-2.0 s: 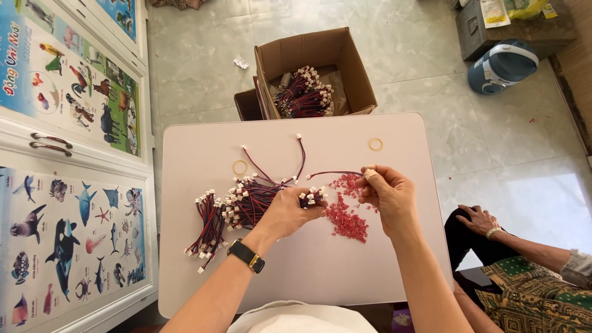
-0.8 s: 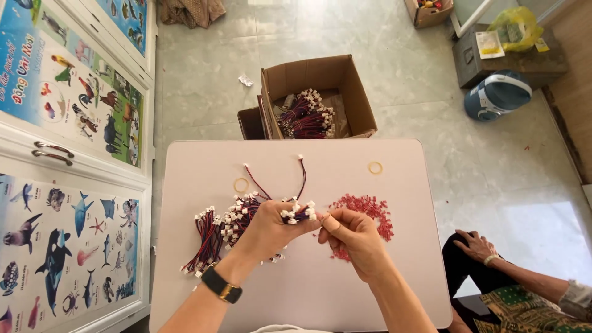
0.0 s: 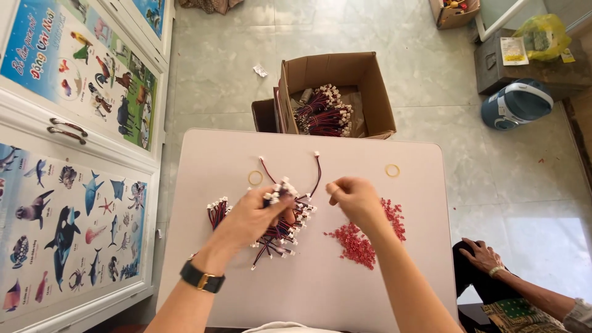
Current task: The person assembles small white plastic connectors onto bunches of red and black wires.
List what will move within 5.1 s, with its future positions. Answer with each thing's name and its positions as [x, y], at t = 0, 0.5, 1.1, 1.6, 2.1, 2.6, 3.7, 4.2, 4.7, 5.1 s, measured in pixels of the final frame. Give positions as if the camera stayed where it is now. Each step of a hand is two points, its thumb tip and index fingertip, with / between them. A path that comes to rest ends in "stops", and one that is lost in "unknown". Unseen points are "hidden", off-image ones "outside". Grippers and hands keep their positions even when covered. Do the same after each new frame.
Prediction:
bunch of red and black wires with white connectors: [280, 193] [333, 223] [311, 192] [310, 200] [294, 201] [273, 189] [329, 229] [344, 236] [294, 200] [299, 201]
red and black wire with white ends: [319, 174] [323, 171] [335, 193] [331, 205] [317, 211] hidden hidden hidden hidden hidden
red and black wire with white ends: hidden hidden hidden hidden hidden hidden [310, 200] [310, 199] [330, 191] [315, 207]
left hand: [293, 198]/[293, 210] [325, 229]/[325, 228] [327, 207]/[328, 200] [325, 209]/[318, 203] [313, 216]/[317, 212] [286, 195]/[281, 199] [324, 235]/[323, 229] [338, 245]/[332, 230] [307, 209]/[310, 211] [308, 209]/[306, 219]
right hand: [326, 183]/[325, 189] [319, 190]/[329, 192] [352, 192]/[344, 191] [338, 207]/[335, 199] [330, 210]/[321, 215] [321, 191]/[314, 195] [321, 190]/[318, 188] [313, 189]/[313, 189] [349, 183]/[344, 183] [321, 214]/[317, 212]

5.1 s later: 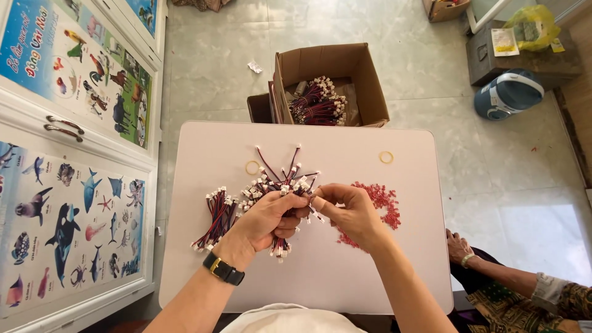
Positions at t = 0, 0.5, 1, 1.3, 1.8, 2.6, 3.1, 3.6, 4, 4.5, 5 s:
bunch of red and black wires with white connectors: [294, 190] [293, 191] [294, 190] [298, 193] [300, 199] [289, 186] [338, 224] [342, 229] [279, 186] [283, 188] [288, 198]
red and black wire with white ends: hidden hidden hidden hidden hidden hidden [311, 176] [316, 177] [310, 190] [302, 196] [304, 196]
left hand: [302, 197]/[301, 207] [312, 197]/[314, 194] [309, 200]/[308, 194] [306, 205]/[307, 197] [304, 208]/[307, 200] [300, 194]/[299, 201] [329, 231]/[328, 222] [340, 243]/[333, 226] [294, 199]/[297, 197] [299, 202]/[294, 189] [295, 205]/[295, 194]
right hand: [316, 202]/[312, 201] [317, 196]/[315, 201] [319, 196]/[316, 202] [319, 201]/[322, 180] [317, 198]/[309, 204] [318, 201]/[315, 203] [328, 187]/[326, 187] [336, 174]/[328, 176] [319, 186]/[312, 190] [305, 196]/[302, 206] [311, 195]/[305, 197]

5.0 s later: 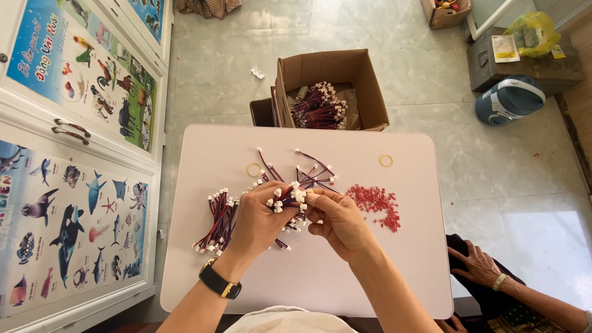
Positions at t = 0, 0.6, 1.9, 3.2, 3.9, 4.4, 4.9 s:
bunch of red and black wires with white connectors: [289, 198] [291, 200] [343, 209] [315, 196] [309, 199] [301, 196] [296, 192]
red and black wire with white ends: hidden hidden [326, 174] [332, 203] [325, 201] [316, 203] [315, 200]
left hand: [296, 205]/[296, 194] [296, 208]/[301, 198] [331, 216]/[332, 214] [330, 214]/[323, 206] [321, 207]/[322, 198] [310, 207]/[310, 200] [311, 206]/[314, 205]
right hand: [311, 195]/[306, 197] [312, 198]/[303, 205] [343, 174]/[344, 173] [335, 201]/[328, 205] [332, 200]/[325, 201] [325, 199]/[318, 206] [320, 201]/[312, 208]

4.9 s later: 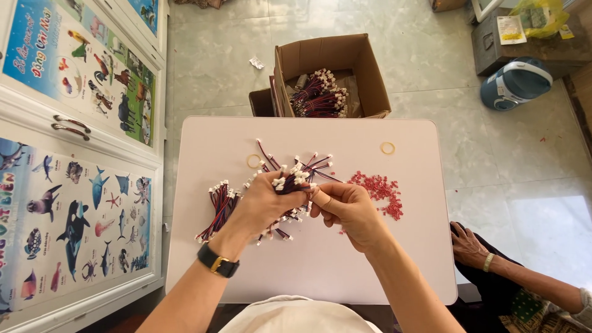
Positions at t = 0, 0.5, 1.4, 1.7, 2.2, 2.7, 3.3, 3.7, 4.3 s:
bunch of red and black wires with white connectors: [290, 181] [329, 202] [298, 179] [299, 187] [290, 180] [295, 185] [289, 179] [288, 183] [332, 224]
red and black wire with white ends: [327, 176] [327, 169] [326, 183] [317, 193] [316, 190] [313, 194] [309, 192] [305, 192] hidden
left hand: [306, 196]/[310, 194] [323, 216]/[322, 212] [314, 200]/[319, 194] [310, 193]/[308, 191] [310, 189]/[310, 185] [308, 199]/[302, 195] [305, 196]/[306, 191] [297, 195]/[292, 192] [329, 235]/[325, 226]
right hand: [316, 190]/[308, 198] [342, 177]/[342, 169] [344, 178]/[336, 182] [323, 190]/[318, 197] [323, 191]/[315, 192] [318, 192]/[313, 199] [314, 190]/[312, 199] [312, 188]/[308, 196] [346, 184]/[350, 184]

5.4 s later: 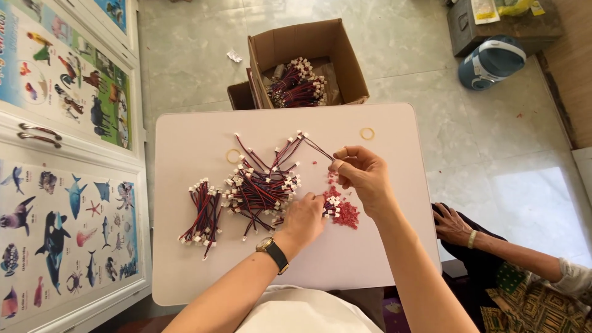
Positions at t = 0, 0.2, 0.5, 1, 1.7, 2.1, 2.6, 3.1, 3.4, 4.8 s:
bunch of red and black wires with white connectors: [329, 207] [328, 210] [297, 185] [285, 188] [286, 197] [272, 177] [234, 192] [327, 200] [327, 168] [310, 164]
red and black wire with white ends: [319, 149] [333, 159] [314, 189] [304, 193] [302, 196] [288, 192] hidden hidden hidden hidden
red and black wire with white ends: hidden hidden hidden hidden hidden hidden hidden [314, 156] [347, 142] [325, 173]
left hand: [326, 220]/[320, 208] [321, 222]/[317, 209] [310, 190]/[305, 193] [295, 198]/[294, 189] [289, 204]/[293, 189] [286, 194]/[281, 193] [249, 203]/[249, 207] [316, 209]/[315, 201] [320, 175]/[318, 170] [325, 174]/[320, 175]
right hand: [337, 164]/[337, 161] [348, 168]/[346, 163] [322, 188]/[318, 190] [311, 193]/[304, 195] [307, 188]/[300, 197] [291, 188]/[285, 193] [270, 209]/[277, 209] [335, 166]/[334, 163] [367, 158]/[363, 157] [330, 173]/[323, 178]

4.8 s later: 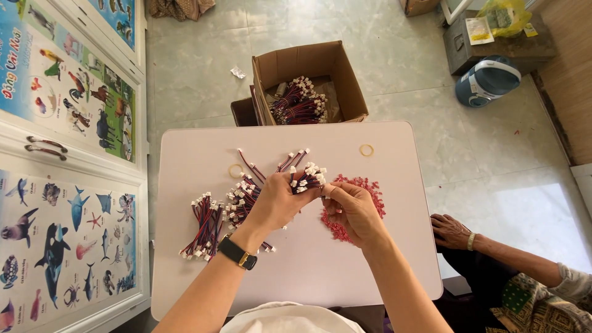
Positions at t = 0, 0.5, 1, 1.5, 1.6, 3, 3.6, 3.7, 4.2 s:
bunch of red and black wires with white connectors: [308, 179] [300, 184] [286, 194] [279, 197] [278, 192] [318, 209] [315, 223] [319, 215] [299, 200]
red and black wire with white ends: [323, 187] [314, 193] [306, 201] [299, 205] [296, 203] hidden hidden hidden hidden
red and black wire with white ends: hidden hidden hidden hidden hidden [377, 173] [343, 181] [336, 188] [319, 206]
left hand: [322, 188]/[317, 189] [309, 196]/[308, 191] [304, 206]/[305, 203] [293, 211]/[296, 209] [293, 207]/[291, 205] [301, 206]/[302, 207] [313, 208]/[307, 206] [313, 210]/[309, 202] [317, 215]/[320, 206]
right hand: [327, 187]/[320, 192] [322, 195]/[319, 187] [315, 198]/[305, 204] [304, 202]/[298, 208] [300, 204]/[295, 210] [397, 196]/[397, 189] [361, 187]/[358, 185] [355, 192]/[352, 190] [327, 207]/[321, 211]

